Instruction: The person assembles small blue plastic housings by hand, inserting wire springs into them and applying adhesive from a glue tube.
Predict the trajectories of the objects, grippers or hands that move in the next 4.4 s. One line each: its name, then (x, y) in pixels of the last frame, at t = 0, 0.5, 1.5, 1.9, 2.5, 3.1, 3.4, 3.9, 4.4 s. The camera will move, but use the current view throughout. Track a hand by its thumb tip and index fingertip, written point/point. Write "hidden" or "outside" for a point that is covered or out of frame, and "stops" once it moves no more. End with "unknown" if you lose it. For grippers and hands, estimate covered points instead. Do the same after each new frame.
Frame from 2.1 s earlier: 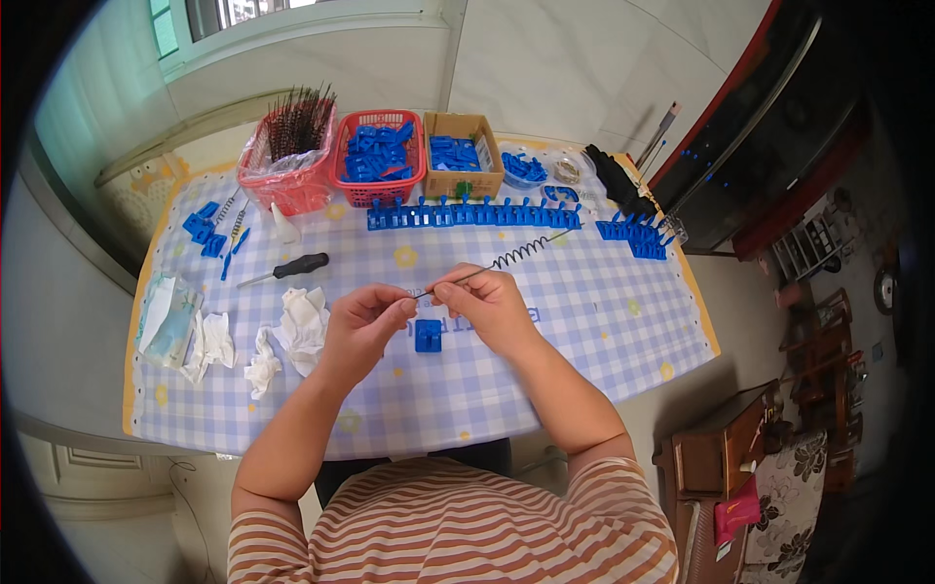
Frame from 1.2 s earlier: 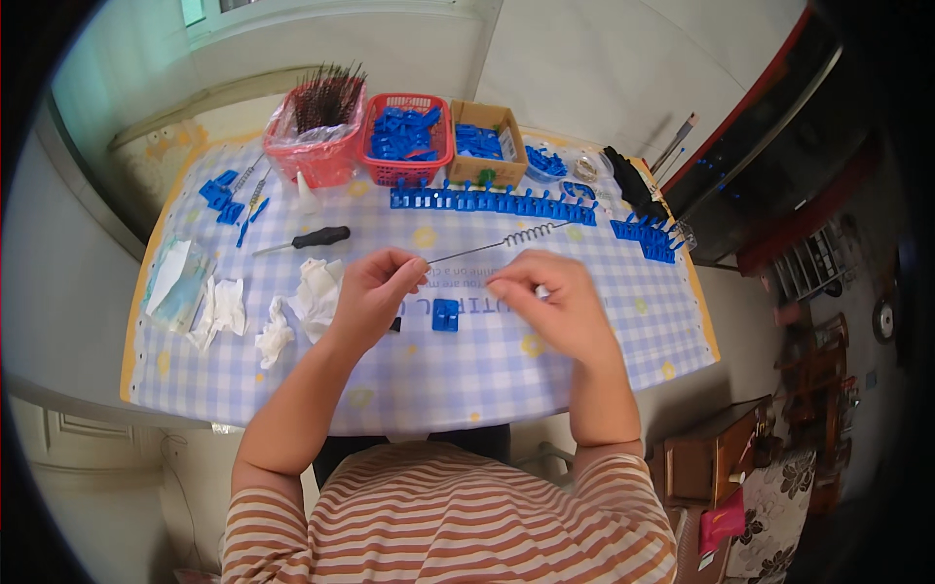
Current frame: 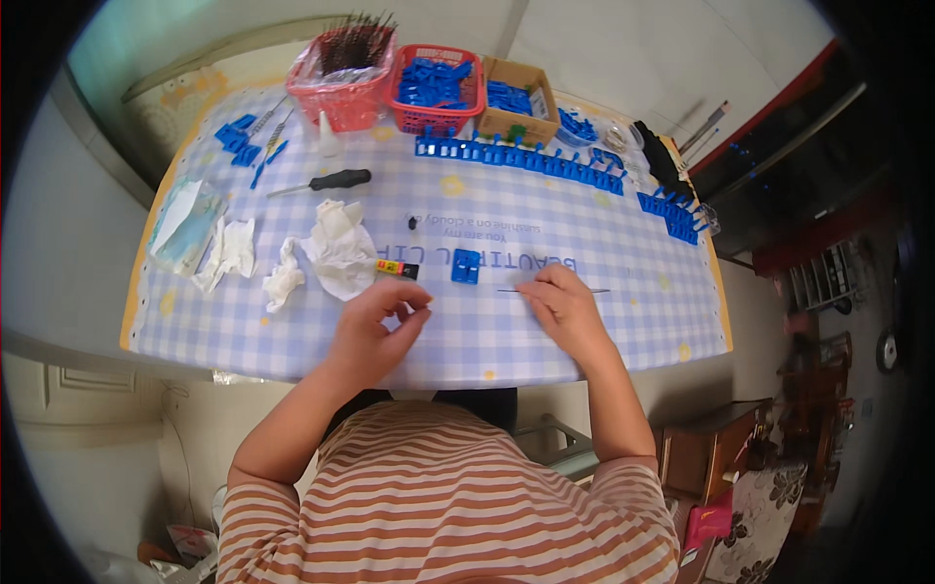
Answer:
left hand: (429, 314)/(425, 306) (415, 242)/(408, 250) (399, 239)/(402, 229) (406, 236)/(411, 224) (407, 235)/(411, 224) (402, 234)/(405, 224) (450, 278)/(455, 248) (486, 285)/(498, 261) (478, 274)/(489, 251)
right hand: (532, 299)/(524, 290) (515, 307)/(511, 297) (610, 163)/(617, 161) (609, 162)/(615, 158) (601, 163)/(609, 151) (558, 190)/(559, 189) (487, 273)/(478, 269) (500, 268)/(482, 269) (491, 262)/(478, 259)

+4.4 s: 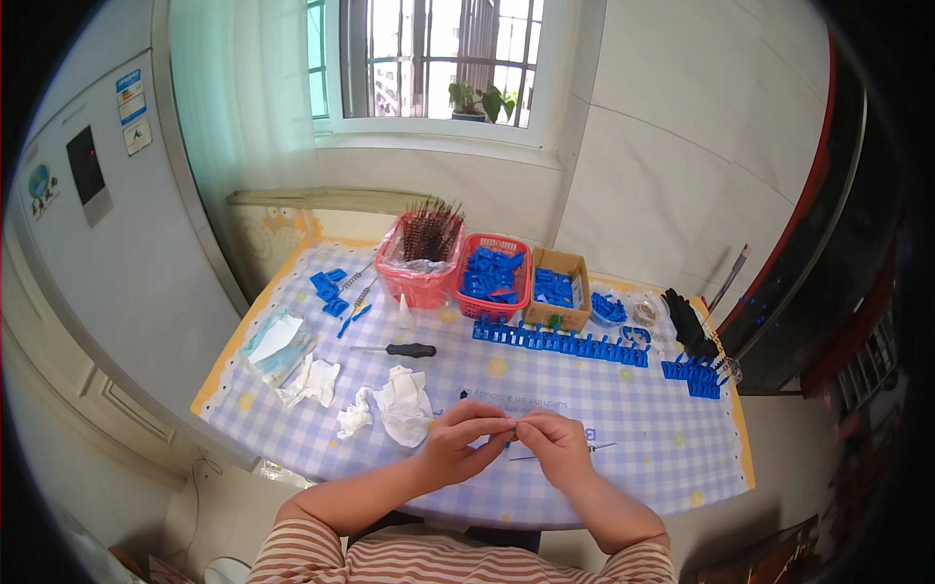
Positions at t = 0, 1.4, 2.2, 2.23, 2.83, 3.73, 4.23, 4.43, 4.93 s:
yellow and black glue tube: (450, 427) (450, 427) (441, 423) (441, 423) (446, 433) (469, 457) stops
tiny blue plastic end cap: hidden hidden (414, 439) (413, 439) (411, 434) (441, 449) stops
left hand: (505, 436)/(513, 421) (411, 435)/(419, 426) (407, 443)/(412, 430) (407, 443)/(411, 430) (406, 440)/(406, 429) (438, 456)/(437, 444) (438, 459)/(440, 446) stops
right hand: (516, 428)/(507, 426) (533, 460)/(533, 451) (463, 437)/(460, 428) (462, 437)/(460, 429) (457, 444)/(460, 430) (489, 467)/(482, 449) stops

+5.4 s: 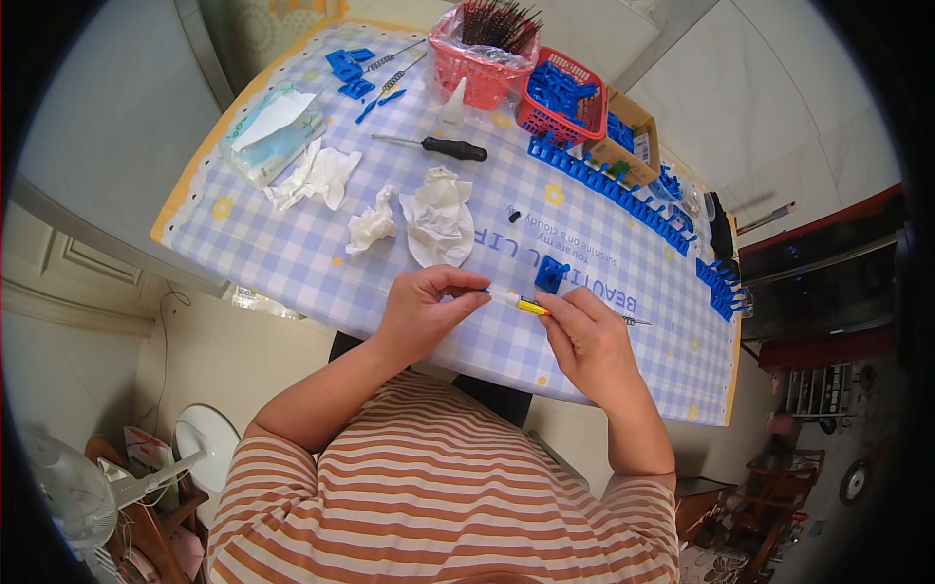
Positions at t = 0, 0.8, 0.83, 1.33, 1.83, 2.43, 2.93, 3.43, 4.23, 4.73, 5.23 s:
yellow and black glue tube: (530, 307) (531, 302) (531, 302) (528, 301) (527, 300) (529, 301) (528, 300) (528, 299) (528, 298) (525, 293) (504, 279)
tiny blue plastic end cap: (486, 291) (483, 286) (483, 286) (482, 288) (481, 287) (483, 287) (482, 288) (482, 288) (482, 286) (475, 278) (453, 268)
left hand: (480, 300)/(482, 286) (479, 297)/(482, 280) (479, 297)/(482, 280) (478, 298)/(481, 281) (478, 298)/(481, 281) (479, 298)/(480, 281) (479, 297)/(479, 282) (478, 298)/(479, 283) (477, 296)/(477, 282) (470, 289)/(470, 272) (452, 277)/(449, 260)
right hand: (550, 322)/(544, 300) (550, 317)/(545, 295) (549, 317)/(545, 296) (549, 317)/(544, 294) (550, 314)/(544, 294) (551, 314)/(545, 294) (552, 314)/(545, 293) (554, 315)/(545, 292) (551, 312)/(543, 291) (537, 306)/(532, 286) (510, 295)/(504, 276)

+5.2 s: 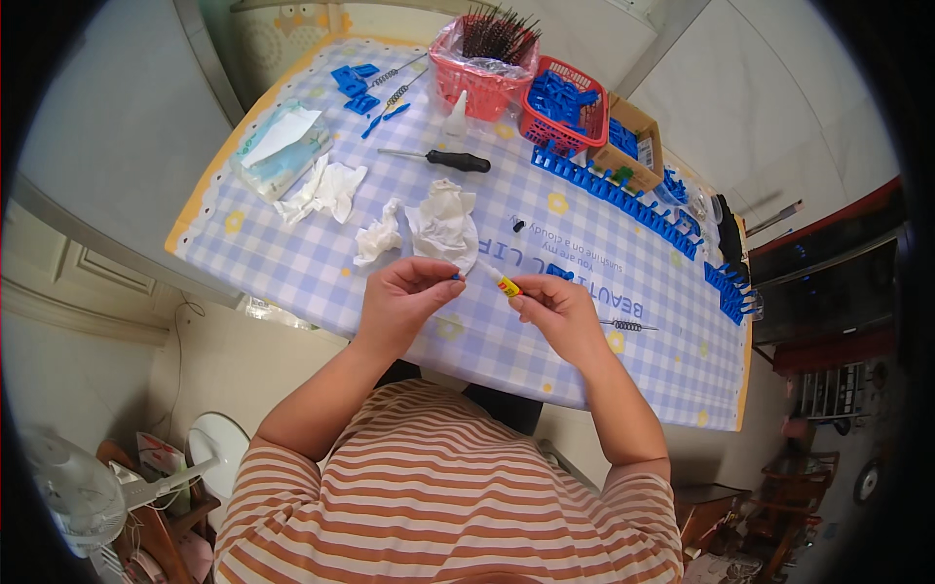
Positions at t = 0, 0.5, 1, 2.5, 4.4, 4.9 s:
black coiled wire spring: (615, 324) (615, 324) (615, 324) (655, 326) (592, 282) (583, 287)
yellow and black glue tube: (508, 288) (506, 284) (491, 281) stops
tiny blue plastic end cap: (457, 277) (449, 272) (440, 267) (510, 320) stops
left hand: (456, 286)/(453, 269) (447, 279)/(445, 264) (436, 274)/(434, 259) (505, 326)/(507, 311) (501, 329)/(502, 317) (499, 329)/(501, 317)
right hand: (515, 303)/(509, 285) (516, 298)/(510, 282) (507, 292)/(505, 279) (630, 349)/(630, 326) (540, 298)/(539, 305) (526, 306)/(531, 309)

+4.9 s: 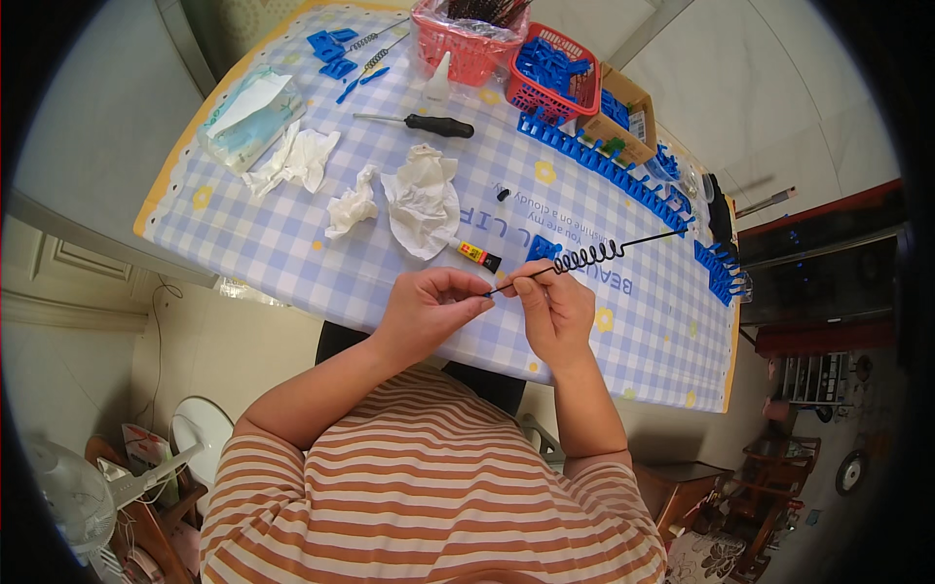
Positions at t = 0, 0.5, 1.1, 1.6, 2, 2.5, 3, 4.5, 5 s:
black coiled wire spring: (574, 261) (589, 263) (575, 265) (591, 265) (583, 266) (567, 269) (585, 277) (576, 279) (573, 279)
left hand: (483, 305)/(484, 292) (484, 304)/(484, 289) (483, 304)/(483, 291) (483, 304)/(483, 289) (483, 305)/(483, 290) (482, 303)/(482, 291) (485, 306)/(479, 254) (476, 305)/(469, 271) (476, 304)/(467, 269)

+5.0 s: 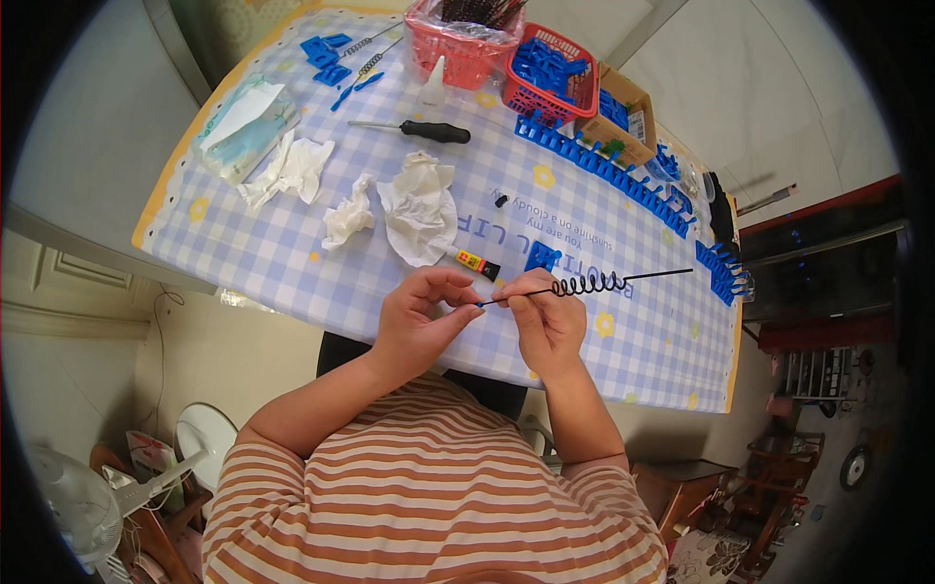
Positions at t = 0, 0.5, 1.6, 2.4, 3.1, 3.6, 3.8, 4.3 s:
black coiled wire spring: (573, 286) (572, 287) (609, 276) (588, 284) stops
tiny blue plastic end cap: (479, 304) (480, 304) (497, 296) (485, 302) stops
left hand: (475, 313)/(465, 278) (474, 313)/(464, 279) (463, 293)/(464, 299) (476, 313)/(483, 302) stops
right hand: (509, 295)/(503, 292) (510, 295)/(504, 292) (548, 284)/(535, 284) (519, 293)/(517, 293) (518, 295)/(510, 293) unknown

